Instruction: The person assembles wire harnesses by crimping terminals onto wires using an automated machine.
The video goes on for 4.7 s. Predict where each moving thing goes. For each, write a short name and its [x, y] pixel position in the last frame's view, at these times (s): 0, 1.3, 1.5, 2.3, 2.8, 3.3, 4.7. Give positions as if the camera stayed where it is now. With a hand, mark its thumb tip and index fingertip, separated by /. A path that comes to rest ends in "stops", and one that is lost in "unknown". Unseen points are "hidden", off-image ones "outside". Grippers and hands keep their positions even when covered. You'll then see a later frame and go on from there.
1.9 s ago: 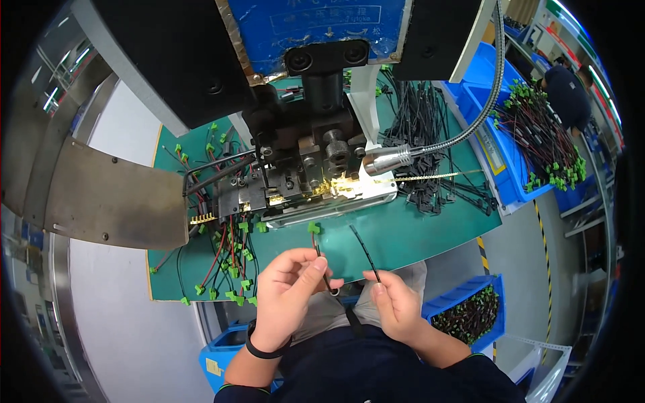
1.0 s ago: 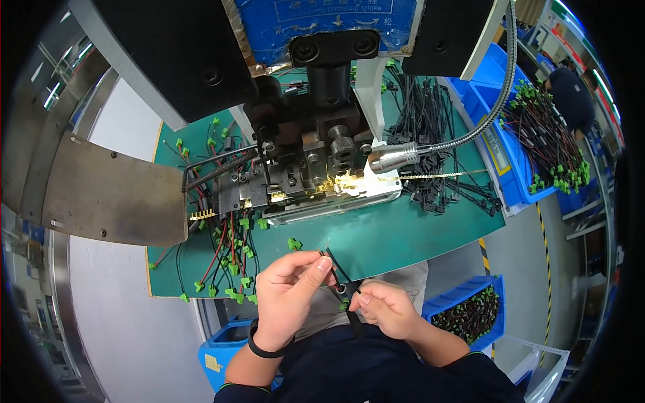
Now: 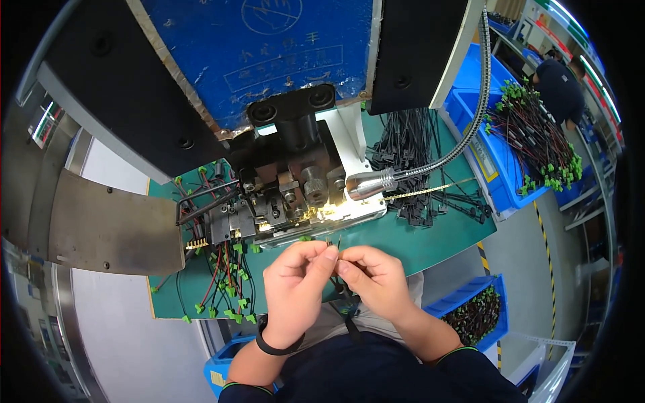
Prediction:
red and black wire harness with green connectors: [340, 286] [328, 276] [328, 278] [331, 278] [533, 191] hidden hidden
black lead wire with plug: [343, 280] [337, 275] [336, 274] [338, 276] [531, 192] hidden hidden
left hand: [330, 254]/[331, 249] [318, 225]/[321, 242] [316, 226]/[322, 241] [324, 234]/[326, 244] [341, 281]/[342, 273] [340, 279]/[339, 272] [210, 323]/[209, 324]
right hand: [342, 266]/[339, 262] [333, 237]/[333, 247] [333, 238]/[332, 246] [335, 253]/[340, 243] [526, 202]/[521, 194] [493, 180]/[498, 168] [433, 272]/[415, 270]

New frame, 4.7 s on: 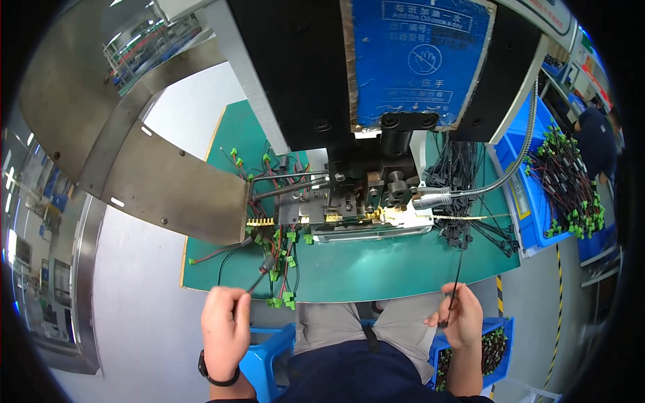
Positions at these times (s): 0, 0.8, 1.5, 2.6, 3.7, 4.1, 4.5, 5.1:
red and black wire harness with green connectors: [262, 274] [245, 252] [243, 282] [368, 304] [373, 295] [380, 301] [372, 313] [369, 299]
black lead wire with plug: [455, 287] [375, 309] [378, 311] [403, 278] [406, 271] [418, 265] [440, 260] [388, 294]
left hand: [246, 300]/[245, 301] [241, 266]/[244, 263] [241, 257]/[259, 251] [359, 319]/[350, 309] [366, 304]/[367, 288] [373, 297]/[375, 290] [374, 301]/[375, 296] [365, 281]/[366, 279]
right hand: [459, 292]/[444, 287] [389, 335]/[376, 334] [384, 328]/[382, 329] [375, 300]/[370, 301] [380, 292]/[379, 286] [385, 288]/[384, 286] [400, 275]/[394, 278] [396, 308]/[389, 308]

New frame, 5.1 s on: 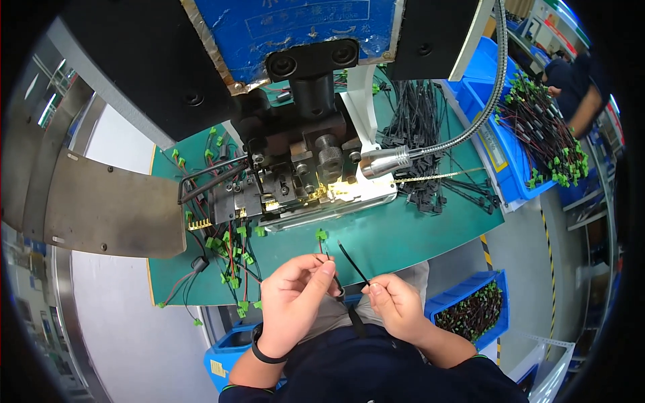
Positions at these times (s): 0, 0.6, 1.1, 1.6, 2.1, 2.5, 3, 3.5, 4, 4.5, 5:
red and black wire harness with green connectors: [337, 288] [340, 289] [347, 284] [349, 273] [338, 268] [335, 267] [337, 269] [338, 268] [501, 232] [547, 107] hidden
black lead wire with plug: [362, 276] [353, 286] [350, 279] [349, 258] [345, 258] [343, 259] [346, 260] [344, 260] [496, 232] hidden hidden
left hand: [328, 269]/[330, 266] [332, 267]/[333, 263] [341, 266]/[337, 262] [341, 226]/[342, 233] [332, 212]/[338, 221] [329, 209]/[334, 222] [330, 208]/[336, 219] [331, 212]/[335, 220] [365, 269]/[363, 259] [354, 264]/[352, 254] [289, 306]/[287, 299]
right hand: [372, 290]/[365, 290] [362, 299]/[359, 298] [348, 258]/[345, 252] [351, 250]/[348, 251] [341, 230]/[342, 240] [341, 230]/[345, 239] [342, 228]/[344, 238] [340, 236]/[344, 237] [509, 237]/[500, 229] [537, 122]/[540, 113] [436, 214]/[447, 193]

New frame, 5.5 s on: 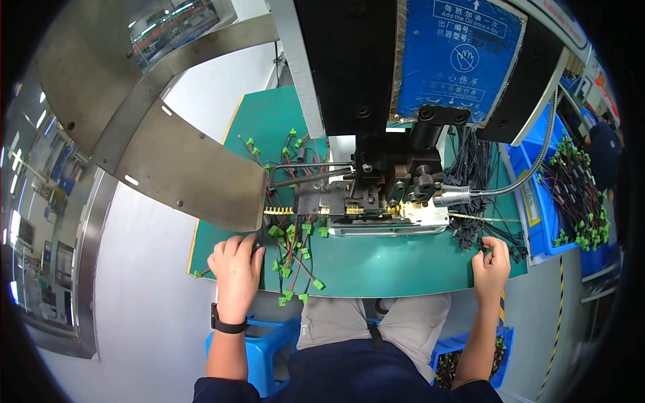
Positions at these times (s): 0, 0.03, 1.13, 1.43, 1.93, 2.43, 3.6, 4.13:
red and black wire harness with green connectors: [252, 247] [251, 247] [386, 290] [387, 293] [400, 299] [400, 297] [403, 296] [398, 297]
black lead wire with plug: [486, 248] [485, 248] [476, 259] [443, 295] [421, 295] [400, 300] [432, 282] [415, 268]
left hand: [257, 253]/[250, 239] [254, 252]/[248, 240] [376, 290]/[374, 281] [375, 290]/[372, 279] [389, 279]/[392, 273] [391, 278]/[394, 272] [399, 291]/[398, 284] [393, 283]/[394, 281]
right hand: [481, 254]/[486, 241] [482, 254]/[486, 241] [476, 273]/[475, 257] [442, 308]/[436, 295] [422, 310]/[411, 301] [403, 314]/[401, 303] [407, 284]/[408, 281] [413, 278]/[406, 267]

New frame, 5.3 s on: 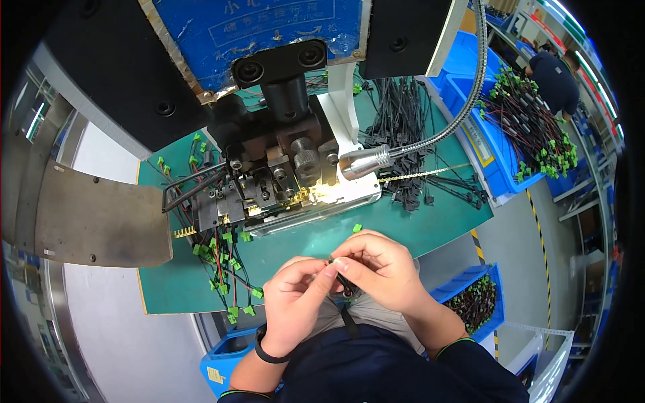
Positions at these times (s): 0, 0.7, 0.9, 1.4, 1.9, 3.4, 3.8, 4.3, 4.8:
red and black wire harness with green connectors: [348, 287] [337, 274] [330, 268] [326, 264] [324, 265] [334, 273] [368, 319] [495, 201] [531, 95]
black lead wire with plug: [346, 281] [337, 260] [334, 262] [333, 261] [330, 261] [337, 269] [364, 305] [492, 195] hidden
left hand: [331, 272]/[333, 267] [320, 225]/[325, 229] [315, 218]/[321, 221] [312, 215]/[321, 224] [310, 211]/[315, 228] [319, 236]/[324, 239] [345, 268]/[347, 270] [329, 256]/[331, 248] [330, 261]/[330, 255]
right hand: [341, 263]/[337, 261] [334, 247]/[333, 248] [329, 235]/[331, 240] [328, 229]/[329, 236] [326, 230]/[326, 238] [331, 250]/[334, 244] [371, 329]/[355, 308] [500, 223]/[490, 206] [526, 106]/[533, 96]

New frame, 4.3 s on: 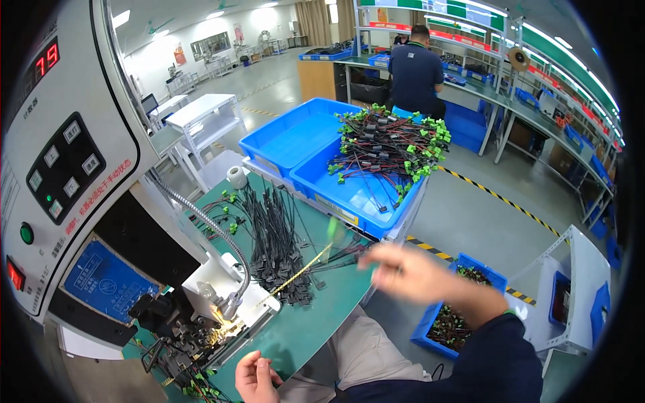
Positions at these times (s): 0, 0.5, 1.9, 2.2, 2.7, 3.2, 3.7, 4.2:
red and black wire harness with green connectors: [361, 260] [371, 127] hidden hidden hidden hidden hidden hidden
red and black wire harness with green connectors: hidden hidden hidden [192, 401] outside outside [269, 392] [270, 386]
black lead wire with plug: hidden hidden hidden hidden [339, 273] [347, 271] [368, 265] [370, 297]
left hand: [264, 361]/[264, 355] [271, 363]/[270, 359] [189, 386]/[177, 380] [180, 384]/[172, 382] [144, 396]/[151, 399] outside [273, 395]/[279, 394] [267, 388]/[265, 383]
right hand: [372, 275]/[362, 264] [372, 140]/[373, 125] [338, 293]/[333, 282] [343, 292]/[336, 281] [348, 284]/[342, 277] [356, 276]/[353, 269] [380, 269]/[377, 262] [373, 302]/[370, 302]

